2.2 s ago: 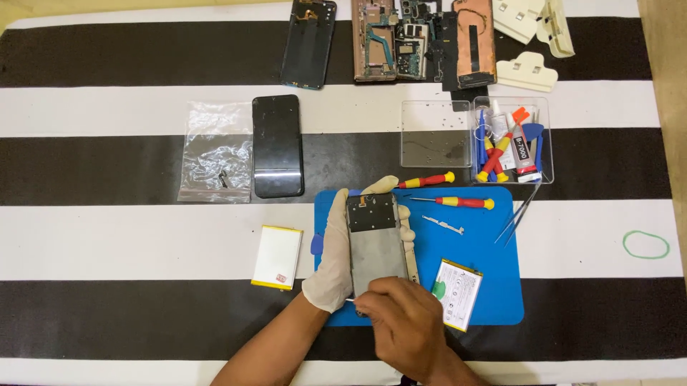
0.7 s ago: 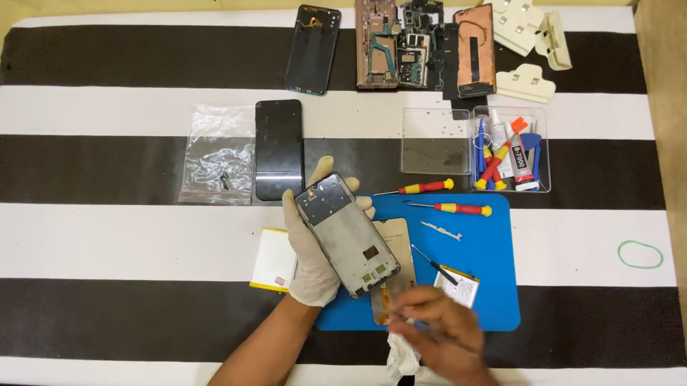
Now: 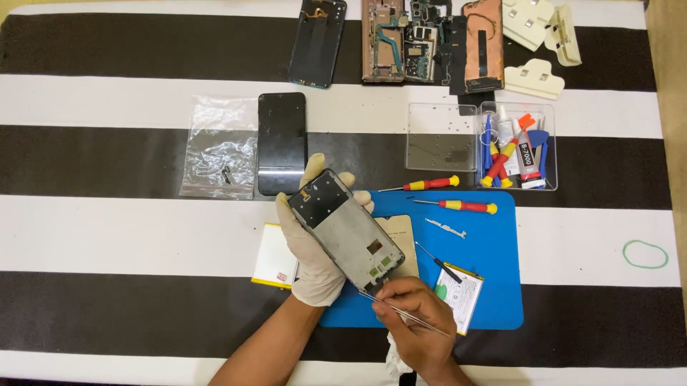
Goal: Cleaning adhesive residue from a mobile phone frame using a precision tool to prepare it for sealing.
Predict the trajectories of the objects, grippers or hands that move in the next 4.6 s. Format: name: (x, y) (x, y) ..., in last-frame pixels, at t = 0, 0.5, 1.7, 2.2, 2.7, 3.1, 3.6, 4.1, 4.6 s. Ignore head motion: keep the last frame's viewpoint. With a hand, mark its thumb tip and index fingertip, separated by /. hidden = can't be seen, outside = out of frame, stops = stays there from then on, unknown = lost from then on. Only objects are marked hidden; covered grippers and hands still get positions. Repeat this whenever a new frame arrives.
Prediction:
phone frame with grey metal plate: (347, 231) (344, 228) (340, 225) (332, 225) (325, 224) (331, 231) (328, 227) (338, 227) (349, 238)
metal tweezers: (408, 315) (419, 303) (418, 285) (410, 302) (397, 313) (400, 314) (405, 316) hidden hidden
crumpled white tissue: (395, 358) (395, 358) (395, 358) (395, 358) (395, 358) (395, 358) (395, 358) (366, 355) (419, 353)
left hand: (284, 194)/(320, 158) (280, 199)/(313, 159) (274, 203)/(305, 164) (264, 215)/(295, 167) (254, 227)/(284, 172) (269, 255)/(302, 189) (260, 245)/(292, 183) (271, 197)/(311, 154) (290, 189)/(340, 158)
right hand: (374, 305)/(386, 306) (387, 291)/(390, 297) (393, 276)/(393, 287) (384, 285)/(382, 296) (378, 286)/(369, 295) (377, 281)/(372, 284) (382, 284)/(377, 288) (367, 381)/(355, 353) (419, 369)/(409, 354)

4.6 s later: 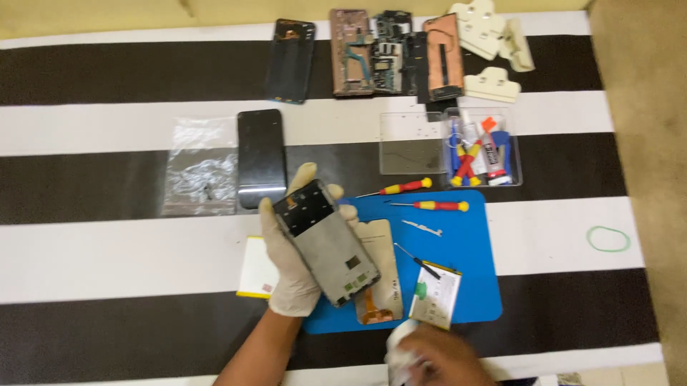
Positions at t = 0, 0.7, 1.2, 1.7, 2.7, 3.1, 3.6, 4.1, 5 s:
phone frame with grey metal plate: (326, 242) (337, 246) (339, 230) (326, 211) (330, 219) (338, 223) (356, 243) stops
metal tweezers: hidden (629, 291) (489, 286) (354, 280) (351, 289) (414, 261) (411, 253) (381, 266) (376, 260)
crumpled white tissue: (401, 350) (620, 295) (625, 297) stops
left hand: (267, 199)/(313, 168) (278, 201)/(325, 170) (271, 200)/(314, 153) (262, 197)/(292, 150) (268, 201)/(297, 160) (279, 194)/(317, 155) (331, 179)/(382, 168) (338, 180)/(385, 174) (342, 184)/(388, 178)
right hand: (408, 369)/(397, 354) (615, 291)/(630, 284) (471, 282)/(465, 272) (344, 269)/(352, 264) (343, 275)/(349, 269) (392, 256)/(385, 259) (389, 268)/(388, 254) (348, 266)/(354, 255) (349, 260)/(356, 253)

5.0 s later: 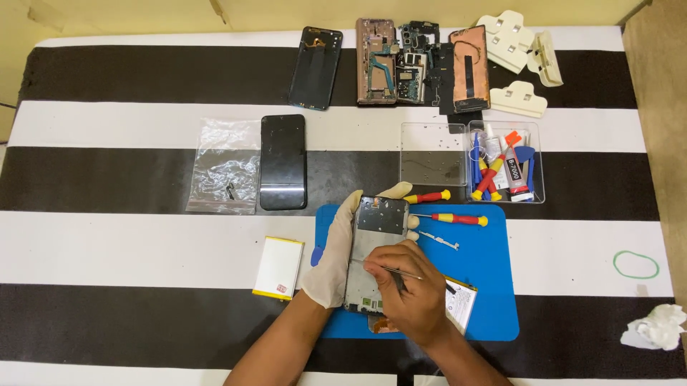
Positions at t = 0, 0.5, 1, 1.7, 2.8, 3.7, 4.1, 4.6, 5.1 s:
phone frame with grey metal plate: (376, 251) (377, 251) (377, 251) (299, 231) (307, 237) (324, 239) (313, 237) (321, 239) (325, 240)
metal tweezers: (392, 269) (393, 270) (395, 271) (376, 328) (381, 325) (391, 328) (387, 329) (381, 322) (383, 323)
left hand: (361, 191)/(408, 187) (360, 193)/(388, 211) (360, 190)/(407, 189) (214, 227)/(243, 172) (225, 250)/(249, 192) (246, 250)/(272, 193) (232, 245)/(255, 190) (242, 248)/(271, 191) (250, 251)/(277, 197)
right hand: (364, 267)/(371, 261) (367, 264)/(372, 262) (369, 266)/(372, 262) (359, 328)/(368, 320) (371, 305)/(371, 324) (384, 309)/(374, 316) (379, 308)/(374, 321) (373, 305)/(366, 316) (375, 307)/(366, 306)

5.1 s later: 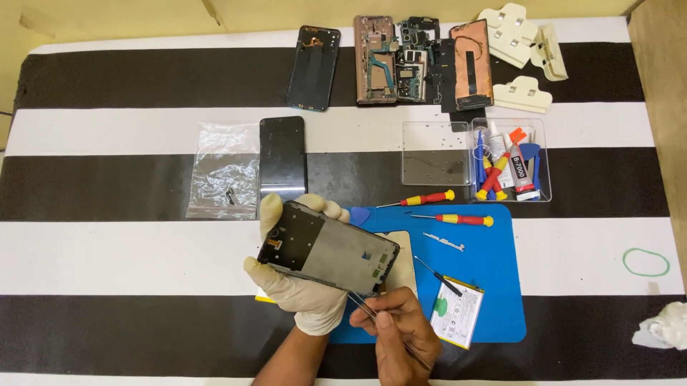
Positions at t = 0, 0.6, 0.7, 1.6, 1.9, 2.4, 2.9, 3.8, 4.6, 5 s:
phone frame with grey metal plate: (328, 249) (328, 248) (331, 247) (336, 248) (335, 251) (337, 253) (345, 257) (341, 251) (331, 248) (335, 246)
left hand: (251, 262)/(278, 205) (250, 261)/(276, 202) (254, 262)/(279, 201) (260, 263)/(286, 205) (258, 268)/(286, 207) (262, 273)/(291, 214) (274, 268)/(308, 218) (263, 250)/(300, 202) (254, 235)/(288, 186) (259, 235)/(293, 186)
right hand: (381, 314)/(372, 313) (393, 310)/(381, 307) (391, 310)/(387, 322) (382, 310)/(376, 322) (386, 308)/(382, 324) (382, 303)/(374, 311) (382, 302)/(378, 316) (390, 296)/(379, 294) (385, 318)/(374, 313) (387, 312)/(375, 309)

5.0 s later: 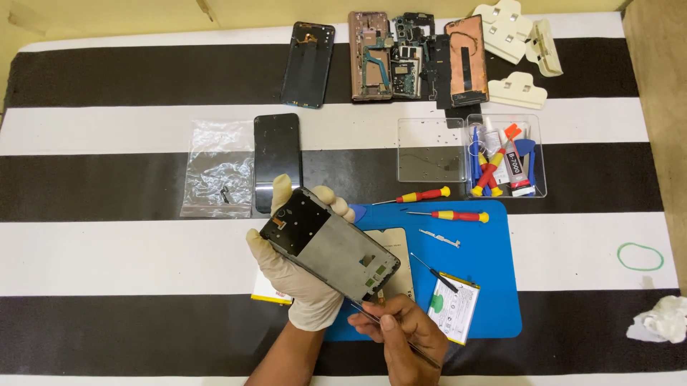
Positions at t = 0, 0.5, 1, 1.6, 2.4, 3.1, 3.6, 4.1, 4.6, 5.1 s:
phone frame with grey metal plate: (330, 244) (329, 244) (326, 245) (341, 229) (304, 216) (312, 219) (314, 218) (299, 212) (295, 216) (301, 217)
metal tweezers: (394, 335) (388, 332) (406, 337) (427, 283) (421, 283) (382, 258) (376, 247) (386, 251) (386, 261) (383, 271)
left hand: (252, 233)/(286, 184) (253, 233)/(282, 183) (246, 238)/(278, 184) (294, 227)/(333, 180) (250, 223)/(280, 169) (272, 217)/(306, 168) (270, 206)/(307, 163) (239, 191)/(280, 148) (231, 193)/(274, 150) (234, 192)/(264, 152)
right hand: (382, 310)/(370, 307) (378, 311)/(365, 303) (401, 317)/(389, 319) (401, 279)/(405, 261) (394, 278)/(402, 267) (359, 258)/(359, 249) (362, 244)/(359, 240) (368, 255)/(364, 244) (371, 264)/(362, 255) (365, 271)/(355, 263)

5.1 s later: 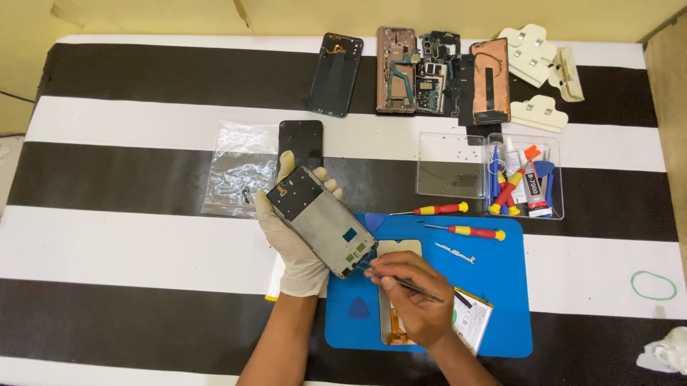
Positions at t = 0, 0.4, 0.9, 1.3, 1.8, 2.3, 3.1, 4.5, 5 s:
phone frame with grey metal plate: (322, 222) (323, 224) (324, 224) (321, 223) (321, 224) (318, 224) (319, 224) (342, 233) (353, 244)
metal tweezers: (401, 281) (408, 281) (405, 272) (401, 277) (402, 280) (391, 285) (399, 276) (443, 265) (426, 268)
left hand: (260, 193)/(291, 156) (264, 195)/(291, 159) (264, 197)/(290, 164) (260, 199)/(286, 162) (261, 197)/(289, 162) (256, 197)/(283, 167) (256, 199)/(285, 166) (285, 193)/(323, 161) (290, 200)/(349, 161)
right hand: (384, 279)/(374, 271) (390, 277)/(382, 267) (393, 273)/(387, 257) (390, 278)/(377, 263) (389, 282)/(381, 262) (382, 288)/(371, 268) (388, 277)/(381, 256) (439, 259)/(421, 257) (405, 272)/(397, 286)

